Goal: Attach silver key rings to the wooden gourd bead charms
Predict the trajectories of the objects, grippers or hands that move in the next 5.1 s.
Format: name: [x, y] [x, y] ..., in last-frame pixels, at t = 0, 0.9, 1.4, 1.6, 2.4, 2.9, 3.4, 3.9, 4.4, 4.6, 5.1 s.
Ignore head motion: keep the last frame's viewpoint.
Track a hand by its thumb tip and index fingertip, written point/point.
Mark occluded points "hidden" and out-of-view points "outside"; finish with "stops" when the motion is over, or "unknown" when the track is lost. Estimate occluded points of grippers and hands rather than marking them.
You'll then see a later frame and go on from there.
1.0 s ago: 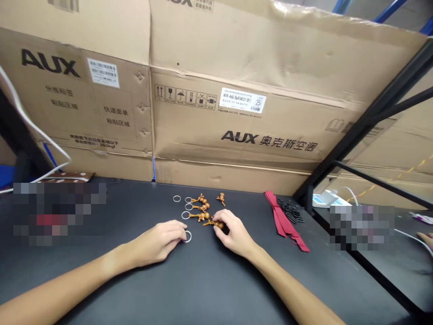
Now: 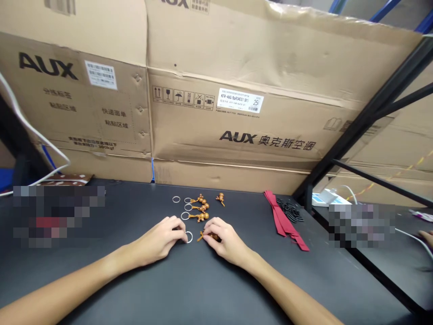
silver key ring: [188, 237] [188, 237] [188, 234] [191, 234] [195, 239] [196, 239] [196, 243] [193, 241] [190, 239] [192, 239] [190, 234]
wooden gourd bead charm: [210, 237] [205, 235] [205, 233] [209, 234] [206, 243] [207, 244] [207, 247] [205, 247] [204, 238] [205, 238] [201, 239]
left hand: [178, 235]/[187, 244] [188, 234]/[187, 245] [188, 234]/[187, 243] [187, 234]/[189, 243] [191, 235]/[190, 242] [191, 240]/[192, 250] [193, 241]/[192, 251] [191, 242]/[192, 251] [192, 243]/[191, 244] [188, 243]/[190, 241] [188, 235]/[186, 242]
right hand: [206, 236]/[205, 238] [207, 234]/[205, 239] [207, 233]/[205, 238] [207, 231]/[206, 236] [200, 230]/[204, 236] [201, 233]/[204, 239] [200, 239]/[202, 241] [198, 236]/[202, 242] [202, 243]/[200, 244] [203, 241]/[201, 243] [199, 243]/[197, 243]

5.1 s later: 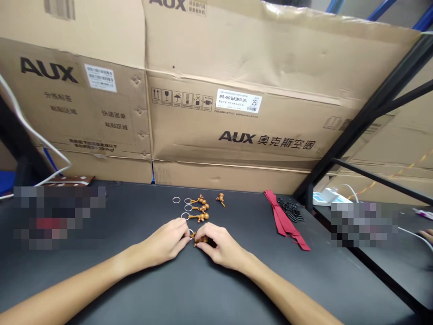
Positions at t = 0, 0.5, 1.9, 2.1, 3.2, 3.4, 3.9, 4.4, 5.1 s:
silver key ring: [190, 234] [189, 239] [188, 242] [187, 239] [184, 240] [185, 238] [186, 249] [186, 240] [193, 223]
wooden gourd bead charm: [201, 239] [201, 236] [198, 243] [196, 244] [194, 246] [194, 244] [195, 239] [196, 246] [204, 221]
left hand: [188, 235]/[186, 242] [189, 232]/[191, 236] [186, 233]/[185, 238] [184, 231]/[183, 236] [181, 233]/[179, 239] [179, 230]/[178, 237] [187, 238]/[186, 246] [183, 232]/[181, 238] [184, 224]/[179, 224]
right hand: [199, 243]/[197, 244] [199, 240]/[195, 235] [194, 246]/[194, 246] [194, 248]/[194, 248] [196, 247]/[194, 247] [196, 245]/[195, 243] [197, 239]/[195, 237] [196, 248]/[195, 247] [206, 226]/[211, 214]

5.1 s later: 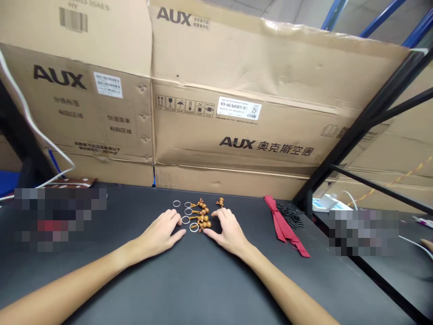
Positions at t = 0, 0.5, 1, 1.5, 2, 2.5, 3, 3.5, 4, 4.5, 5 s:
wooden gourd bead charm: [205, 225] [205, 225] [205, 225] [205, 225] [205, 225] [205, 225] [204, 223] [205, 213] stops
silver key ring: [177, 203] [177, 203] [177, 203] [177, 203] [175, 207] [187, 240] [195, 234] [193, 235] [190, 240] stops
wooden gourd bead charm: [220, 202] [220, 202] [220, 202] [220, 202] [220, 202] [209, 233] [207, 233] [208, 229] [206, 236] [206, 237] [213, 237]
left hand: [184, 228]/[179, 227] [180, 237]/[178, 214] unknown
right hand: [206, 230]/[211, 218] [208, 245]/[212, 215] [207, 245]/[212, 215] [209, 243]/[211, 214] [215, 222]/[218, 212] [209, 238]/[206, 244] [208, 236]/[200, 233] [209, 228]/[206, 232] [208, 234]/[206, 240] [208, 231]/[204, 236] [214, 241]/[210, 238]

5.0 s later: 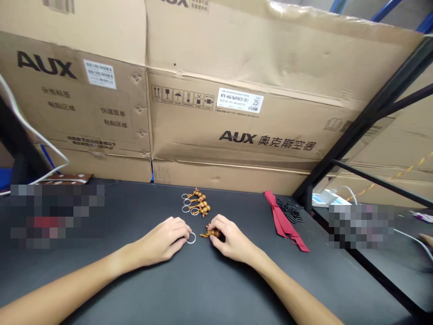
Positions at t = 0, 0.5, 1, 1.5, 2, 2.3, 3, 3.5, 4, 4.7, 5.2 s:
wooden gourd bead charm: [212, 233] [203, 231] [196, 236] [195, 238] [200, 238] [205, 233] [204, 231] [203, 232] stops
left hand: [186, 238]/[190, 244] [190, 244]/[193, 236] [195, 239]/[194, 244] [191, 236]/[188, 242] [194, 236]/[192, 241] [192, 241]/[193, 241] [192, 239]/[192, 240] [189, 231]/[187, 240] [192, 228]/[188, 236] stops
right hand: [213, 237]/[209, 234] [205, 226]/[203, 229] [198, 233]/[197, 237] [199, 234]/[196, 239] [199, 238]/[197, 241] [204, 232]/[203, 236] [205, 229]/[205, 233] [204, 230]/[204, 234] [200, 231]/[202, 234] stops

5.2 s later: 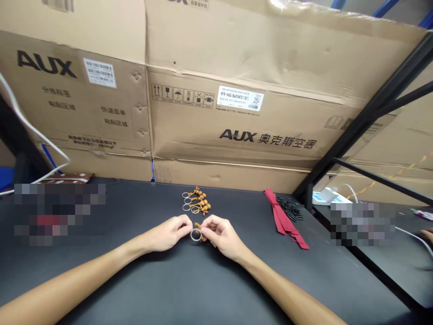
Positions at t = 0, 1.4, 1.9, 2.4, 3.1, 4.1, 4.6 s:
left hand: [194, 225]/[188, 234] [178, 240]/[188, 241] [194, 227]/[190, 236] stops

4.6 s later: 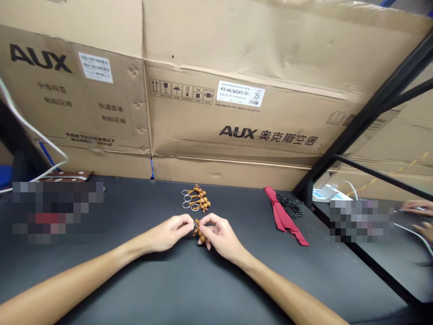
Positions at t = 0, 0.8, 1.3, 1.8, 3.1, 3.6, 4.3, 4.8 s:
left hand: [195, 224]/[192, 234] [196, 224]/[193, 234] [196, 226]/[192, 236] [195, 232]/[190, 239] [195, 231]/[191, 237] [194, 233]/[192, 237] [196, 228]/[193, 236] [194, 233]/[190, 238]
right hand: [198, 226]/[201, 227] [199, 224]/[204, 225] [198, 228]/[196, 228] [200, 231]/[196, 230] [197, 228]/[200, 228] [197, 228]/[199, 229] [199, 229]/[197, 227] [197, 233]/[195, 237]

